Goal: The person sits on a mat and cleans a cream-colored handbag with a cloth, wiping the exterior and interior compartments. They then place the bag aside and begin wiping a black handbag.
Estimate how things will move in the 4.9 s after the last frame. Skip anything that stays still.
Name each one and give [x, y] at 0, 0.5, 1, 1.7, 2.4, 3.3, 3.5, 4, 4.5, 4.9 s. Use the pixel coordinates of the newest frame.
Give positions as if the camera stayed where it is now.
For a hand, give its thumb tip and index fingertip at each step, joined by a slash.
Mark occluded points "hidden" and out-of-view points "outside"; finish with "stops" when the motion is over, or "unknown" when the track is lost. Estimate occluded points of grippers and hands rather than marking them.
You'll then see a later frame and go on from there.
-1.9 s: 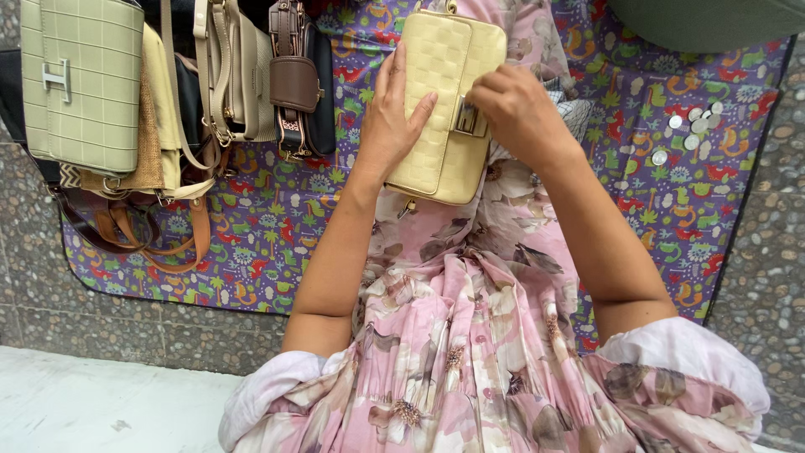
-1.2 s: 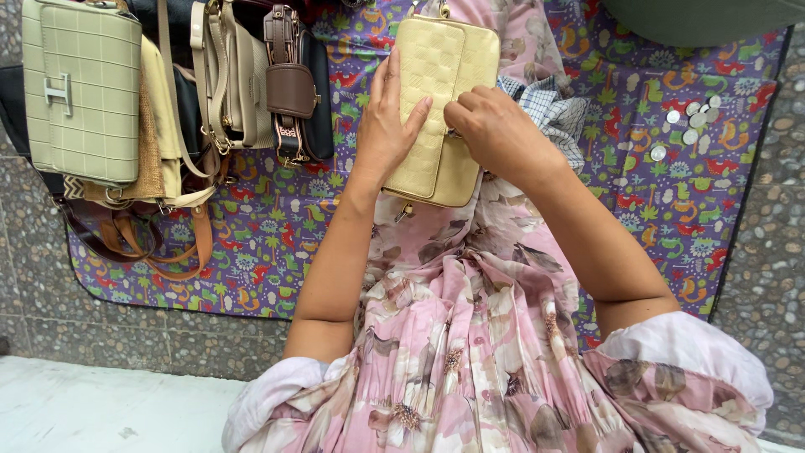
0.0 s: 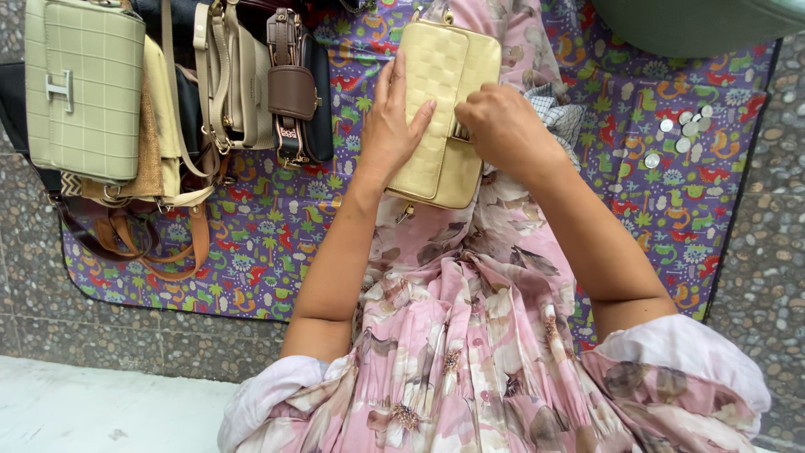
cream-colored handbag: [441, 115] [442, 111] [441, 109] [444, 112] [442, 115] [460, 139] [459, 142] [459, 139] [458, 135] [462, 131]
left hand: [435, 101]/[396, 45] [433, 100]/[395, 46] [431, 98]/[393, 44] [434, 101]/[399, 42] [433, 102]/[399, 45] [454, 125]/[423, 71] [462, 140]/[435, 72] [466, 191]/[466, 87] [498, 167]/[508, 73] [498, 138]/[524, 92]
right hand: [475, 124]/[469, 123] [476, 122]/[472, 120] [472, 192]/[457, 185] [446, 140]/[446, 89] [509, 59]/[537, 37] [469, 170]/[492, 129] [469, 172]/[484, 128] [467, 165]/[487, 121] [493, 135]/[502, 91] [507, 130]/[502, 90]

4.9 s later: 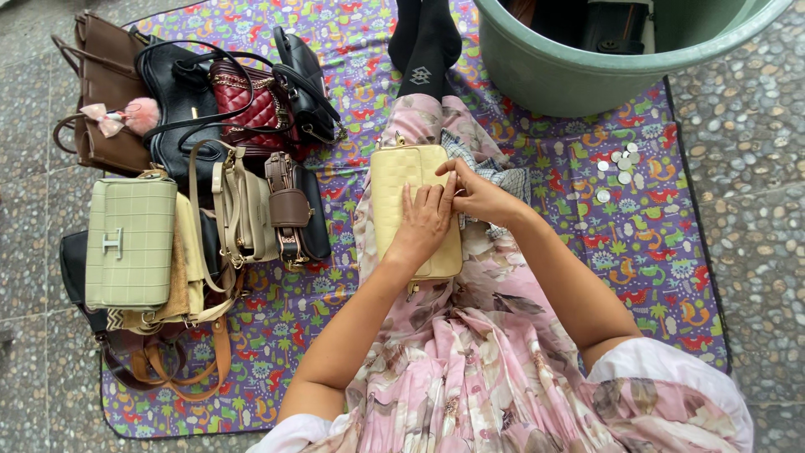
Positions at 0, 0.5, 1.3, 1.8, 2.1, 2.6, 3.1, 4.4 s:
cream-colored handbag: [415, 211] [414, 215] [387, 213] [396, 211] [396, 206] [401, 211] [403, 208] [412, 197]
left hand: [447, 211]/[451, 173] [442, 210]/[443, 172] [305, 204]/[275, 185] [308, 210]/[288, 195] [299, 200]/[260, 181] [386, 198]/[370, 174] [409, 195]/[398, 168] [423, 177]/[410, 164]
right hand: [449, 203]/[436, 175] [442, 196]/[431, 176] [377, 222]/[386, 168] [418, 208]/[399, 164] [417, 201]/[390, 178] [426, 202]/[400, 169] [462, 198]/[458, 169] [445, 173]/[457, 178]

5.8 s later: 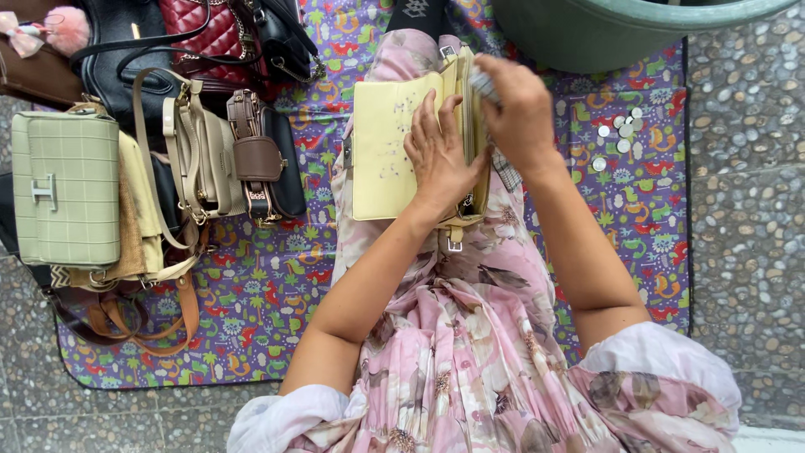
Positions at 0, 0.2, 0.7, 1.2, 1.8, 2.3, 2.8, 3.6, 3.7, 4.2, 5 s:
blue and white checkered cloth: [491, 107] [487, 114] [508, 110] [507, 117] [508, 133] [513, 129] [514, 129] [507, 144] stops
left hand: [488, 150]/[455, 95] [482, 149]/[446, 92] [488, 156]/[445, 89] [489, 153]/[449, 89] [489, 153]/[451, 90] [487, 151]/[473, 96] [483, 147]/[483, 120] [473, 148]/[473, 108] [471, 146]/[477, 115] stops
right hand: [483, 98]/[479, 65] [477, 120]/[472, 87] [539, 68]/[519, 60] [530, 82]/[523, 88] [499, 110]/[506, 115] [506, 104]/[504, 105] [505, 108]/[506, 105] [482, 132]/[482, 127] [483, 131]/[482, 125] [489, 150]/[489, 144] [480, 140]/[474, 130]

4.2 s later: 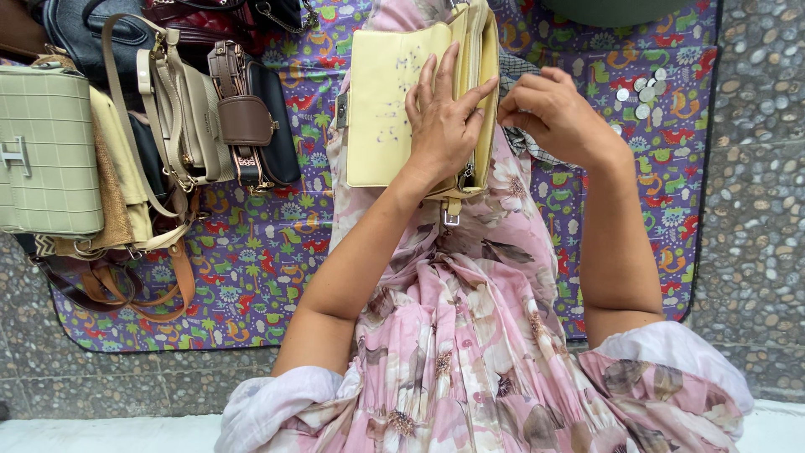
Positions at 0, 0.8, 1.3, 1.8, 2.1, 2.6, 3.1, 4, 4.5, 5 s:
left hand: [479, 112]/[497, 84] [479, 112]/[493, 82] [480, 111]/[494, 80] [481, 113]/[492, 78] [480, 114]/[491, 77] [478, 113]/[489, 79] [478, 115]/[489, 81] [479, 115]/[470, 108] [466, 172]/[470, 161] [473, 183]/[470, 171]
right hand: [505, 123]/[505, 116] [495, 112]/[489, 100] [492, 132]/[489, 121] [515, 87]/[512, 77] [519, 92]/[521, 74] [489, 182]/[474, 176] [491, 180]/[479, 179] [490, 113]/[485, 100] [492, 104]/[479, 97] [490, 105]/[476, 95]

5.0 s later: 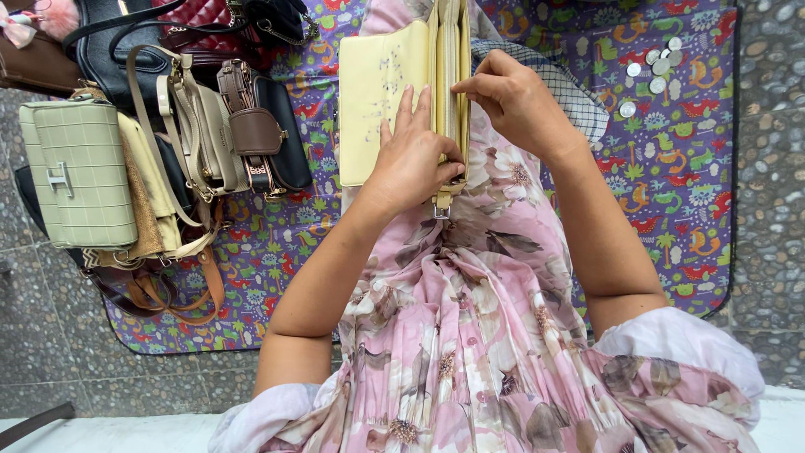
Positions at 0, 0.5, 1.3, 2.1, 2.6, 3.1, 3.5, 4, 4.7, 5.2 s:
cream-colored handbag: [421, 103] [421, 102] [420, 108] [417, 118] [401, 166] [406, 165] [401, 161] stops
left hand: [461, 176]/[458, 164] [464, 163]/[455, 161] [469, 54]/[462, 54] [449, 43]/outside [417, 94]/[393, 57] [420, 81]/[398, 49] [420, 78]/[396, 44] [422, 76]/[397, 41] [425, 66]/[402, 34] [426, 66]/[403, 33]
right hand: [471, 95]/[455, 86] [473, 91]/[456, 83] [568, 37]/[568, 31] [451, 115]/[465, 44] [448, 154]/[431, 109] [453, 116]/[448, 109] [450, 103]/[449, 103] [454, 50]/[451, 56] [444, 103]/[451, 85] [450, 85]/[452, 91]

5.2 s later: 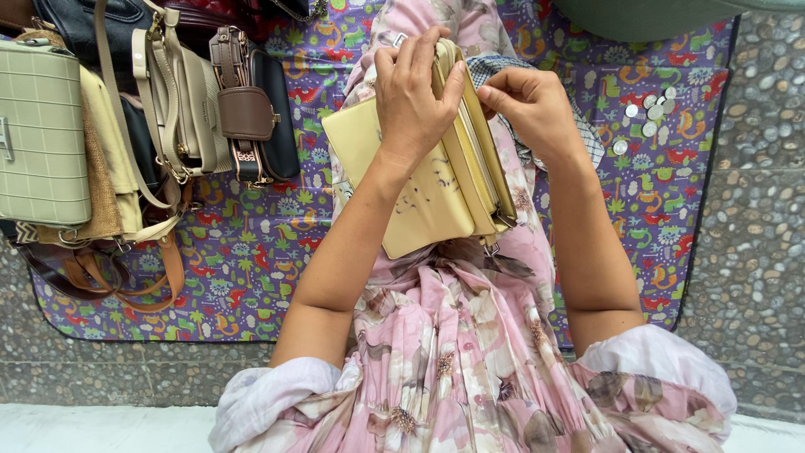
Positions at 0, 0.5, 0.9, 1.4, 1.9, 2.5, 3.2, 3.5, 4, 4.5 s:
left hand: [461, 67]/[446, 30] [459, 67]/[444, 30] [460, 65]/[444, 29] [459, 66]/[444, 31] [462, 69]/[447, 33] [461, 68]/[446, 33] [461, 69]/[445, 33] [468, 75]/[460, 36] [433, 87]/[431, 25] [434, 90]/[430, 30]
right hand: [482, 91]/[481, 96] [476, 88]/[477, 92] [481, 102]/[484, 91] [479, 91]/[485, 92] [525, 42]/[524, 56] [475, 94]/[488, 105] [552, 37]/[548, 59] [547, 56]/[564, 60] [431, 154]/[438, 63] [447, 92]/[442, 68]

